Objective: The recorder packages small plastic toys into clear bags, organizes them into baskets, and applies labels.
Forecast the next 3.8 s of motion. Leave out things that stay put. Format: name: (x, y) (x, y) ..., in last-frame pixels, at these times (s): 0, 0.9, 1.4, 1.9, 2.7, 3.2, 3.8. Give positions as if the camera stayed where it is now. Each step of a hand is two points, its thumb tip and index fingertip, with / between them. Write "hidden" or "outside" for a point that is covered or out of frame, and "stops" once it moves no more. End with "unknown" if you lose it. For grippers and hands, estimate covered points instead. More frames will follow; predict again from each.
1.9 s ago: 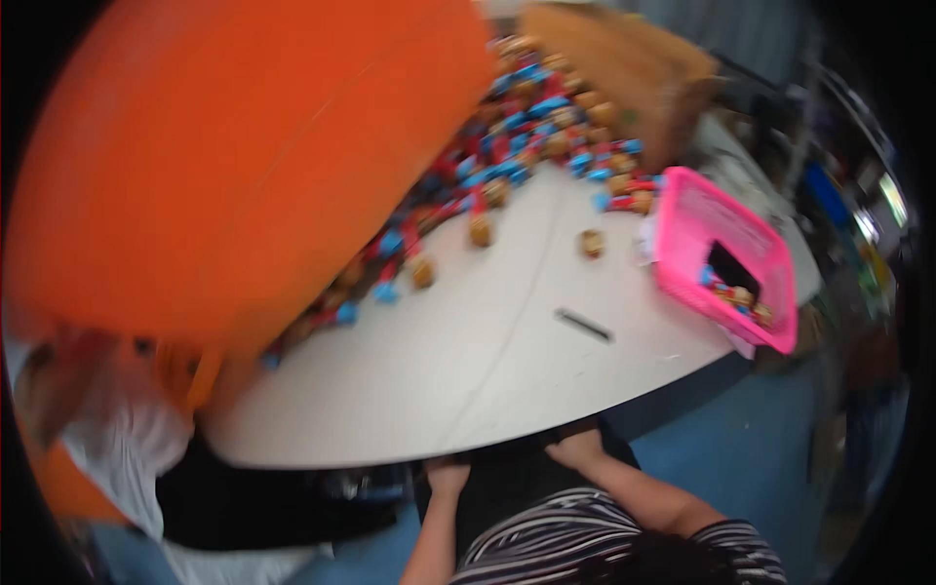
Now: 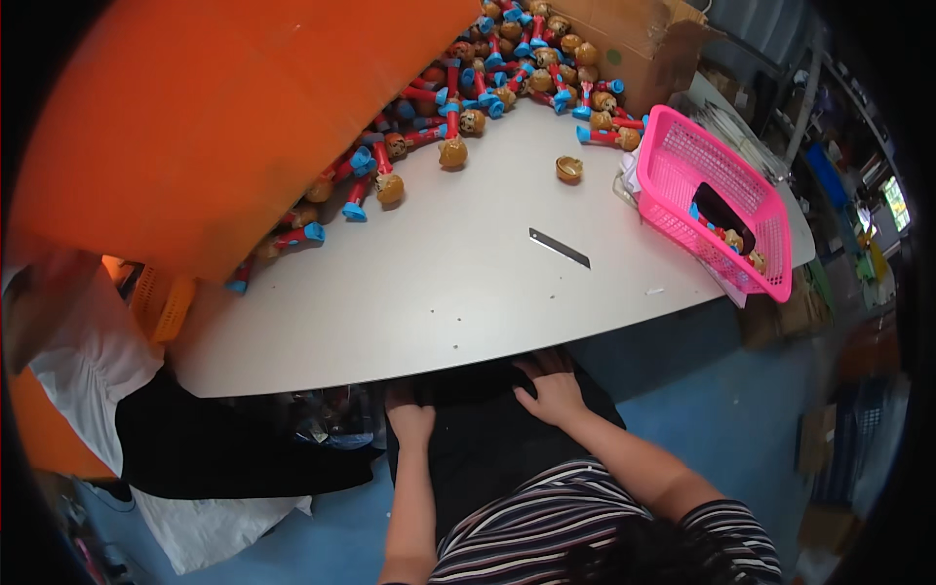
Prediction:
dark metal cutter blade: (560, 249) (560, 249) (560, 249) (560, 249) (560, 249) (560, 249) (537, 244)
left hand: (409, 393)/(394, 380) (393, 443)/(385, 433) outside unknown
right hand: (509, 393)/(509, 366) (506, 389)/(500, 364) (496, 383)/(490, 359) (489, 391)/(483, 369) (594, 184)/(588, 184) (543, 266)/(538, 222) (553, 249)/(561, 240)

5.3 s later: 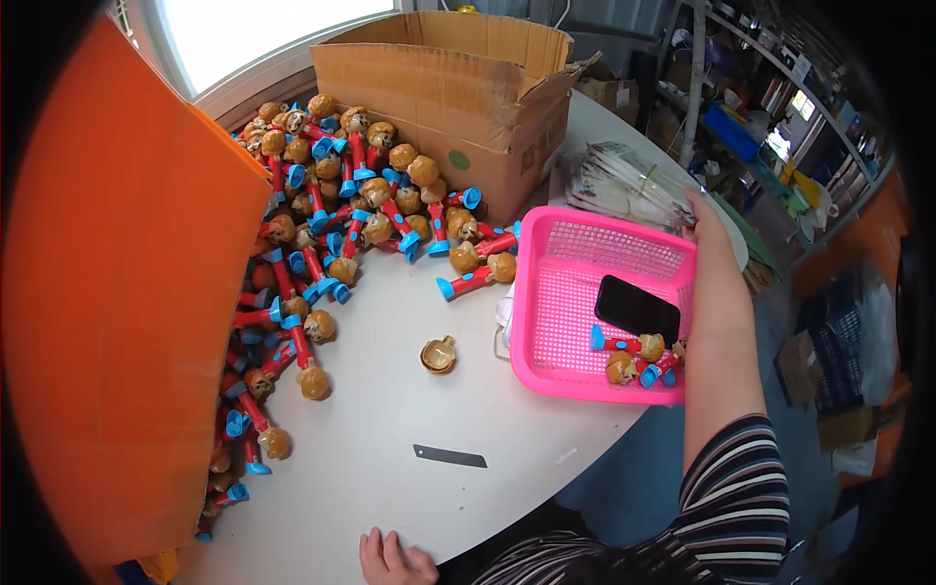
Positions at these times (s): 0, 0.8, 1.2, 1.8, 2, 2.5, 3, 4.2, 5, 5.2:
banded bundle of clear bags: (632, 186) (634, 188) (628, 192) (626, 188) (624, 188) (623, 188) (616, 188) (604, 300) (619, 329) (619, 329)
left hand: (409, 552)/(390, 538) (410, 551)/(391, 536) (407, 551)/(389, 537) (451, 528)/(422, 507) (472, 518)/(436, 492) (481, 518)/(440, 492) (484, 522)/(443, 494) stops
right hand: (684, 185)/(682, 201) (690, 185)/(687, 186) (681, 207)/(676, 212) (653, 199)/(673, 153) (652, 207)/(669, 158) (643, 212)/(652, 160) (640, 211)/(652, 164) (648, 348)/(630, 283) (628, 204)/(625, 157) (618, 213)/(611, 162)

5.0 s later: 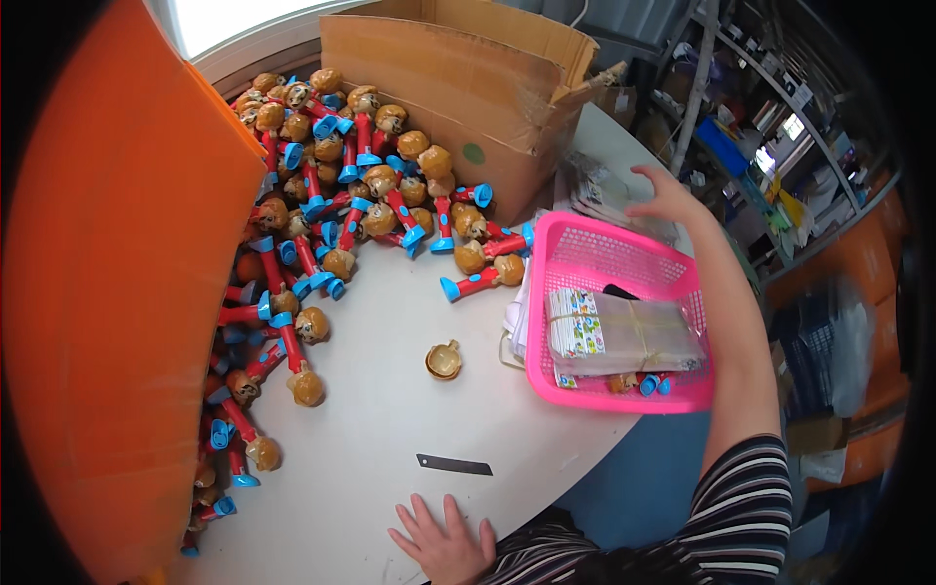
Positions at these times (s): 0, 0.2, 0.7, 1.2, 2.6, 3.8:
banded bundle of shiny clear bags: (614, 200) (614, 200) (603, 193) (603, 187) (626, 178) (614, 166)
right hand: (632, 214)/(631, 168) (616, 221)/(613, 170) (621, 234)/(612, 181) (618, 235)/(609, 180) (631, 174)/(631, 182) (615, 201)/(632, 166)

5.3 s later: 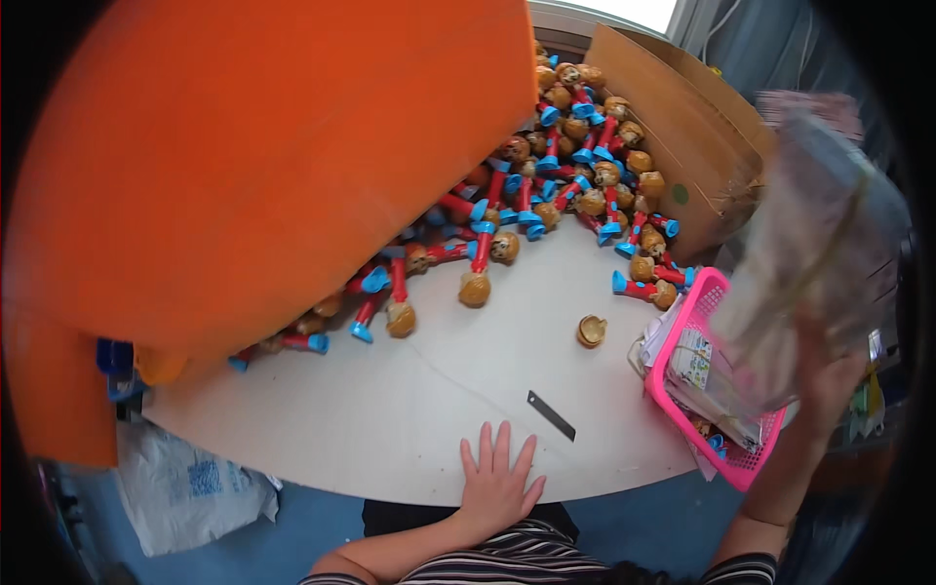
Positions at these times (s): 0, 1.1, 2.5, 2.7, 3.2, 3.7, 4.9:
banded bundle of shiny clear bags: (804, 256) (544, 312) stops
white barcode label sheets: (751, 285) (751, 285) (751, 285) (751, 285) (756, 296) (769, 304) (705, 411)
left hand: (542, 481)/(535, 442) (485, 327)/(455, 298) (561, 360)/(544, 312) (552, 368)/(541, 312) (544, 367)/(538, 309) (554, 365)/(544, 306) (497, 325)/(511, 317)
right hand: (806, 324)/(823, 291) (546, 354)/(538, 297) (758, 279)/(759, 279) (779, 322)/(785, 327) (767, 330)/(768, 341) (792, 324)/(793, 321) (748, 357)/(729, 318)

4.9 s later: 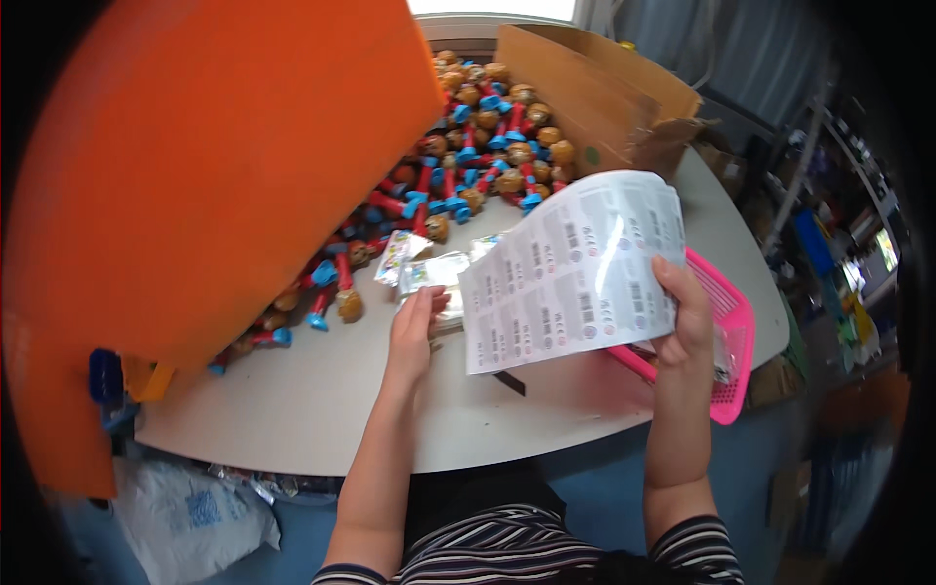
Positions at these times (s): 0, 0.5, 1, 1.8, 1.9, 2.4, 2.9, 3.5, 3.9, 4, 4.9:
dark metal cutter blade: (507, 380) (507, 380) (507, 380) (507, 380) (507, 380) (507, 380) (507, 380) (522, 354) (530, 337) (552, 313) (554, 308)
banded bundle of shiny clear bags: (446, 285) (446, 285) (446, 285) (446, 285) (454, 283) (462, 273) (474, 276) (376, 354) (410, 349) (421, 345) (451, 312)
white barcode label sheets: (573, 278) (427, 385) (288, 426) (273, 421) stops
pink plastic basket: (706, 336) (706, 336) (657, 323) (675, 301) stops
left hand: (425, 291)/(442, 288) (320, 414)/(349, 378) (241, 411)/(212, 392) (403, 316)/(361, 290) (425, 290)/(381, 282) (462, 302)/(438, 295) (429, 356)/(393, 317) (420, 400)/(373, 368) (437, 379)/(393, 361) (450, 375)/(411, 364) (471, 332)/(456, 316)
right hand: (660, 264)/(635, 238) (488, 442)/(479, 383) (598, 352)/(612, 320) (542, 297)/(548, 301) (545, 294)/(540, 309) (531, 249)/(521, 270) (539, 273)/(552, 241) (470, 369)/(444, 345) (545, 339)/(551, 335) (564, 318)/(571, 315) (493, 398)/(517, 338)

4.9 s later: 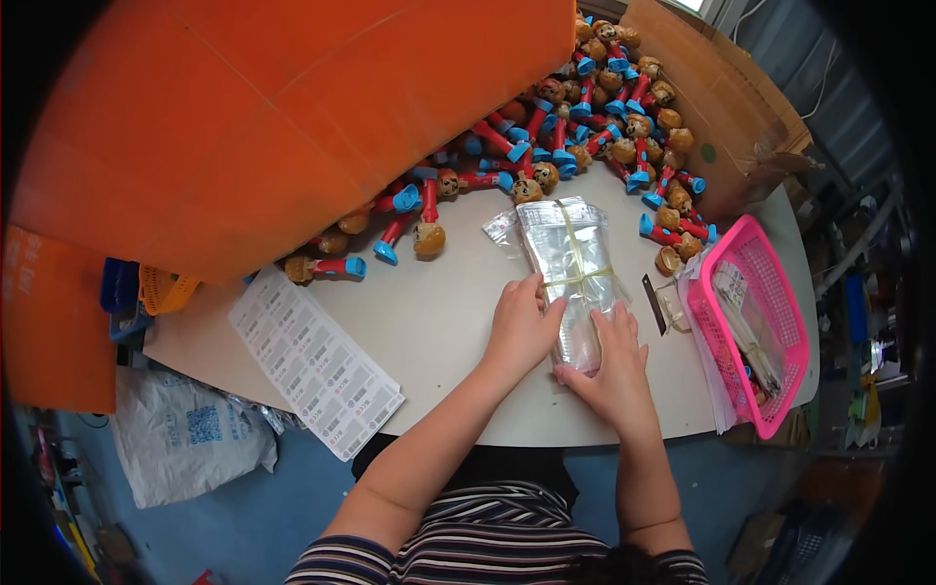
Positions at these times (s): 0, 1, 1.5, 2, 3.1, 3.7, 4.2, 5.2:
banded bundle of shiny clear bags: (570, 281) (573, 281) (576, 284) (581, 284) (606, 298) (622, 313) (625, 304) (627, 304)
left hand: (559, 300)/(543, 278) (591, 343)/(594, 327) (589, 344)/(582, 339) (587, 348)/(582, 338) (577, 323)/(569, 315) (579, 319)/(571, 313) (618, 339)/(628, 320) (619, 341)/(624, 327)
right hand: (564, 375)/(601, 318) (613, 333)/(631, 340) (611, 332)/(627, 328) (633, 312)/(637, 312) (646, 317)/(639, 324) (665, 345)/(660, 332) (684, 327)/(662, 328) (689, 372)/(686, 352)

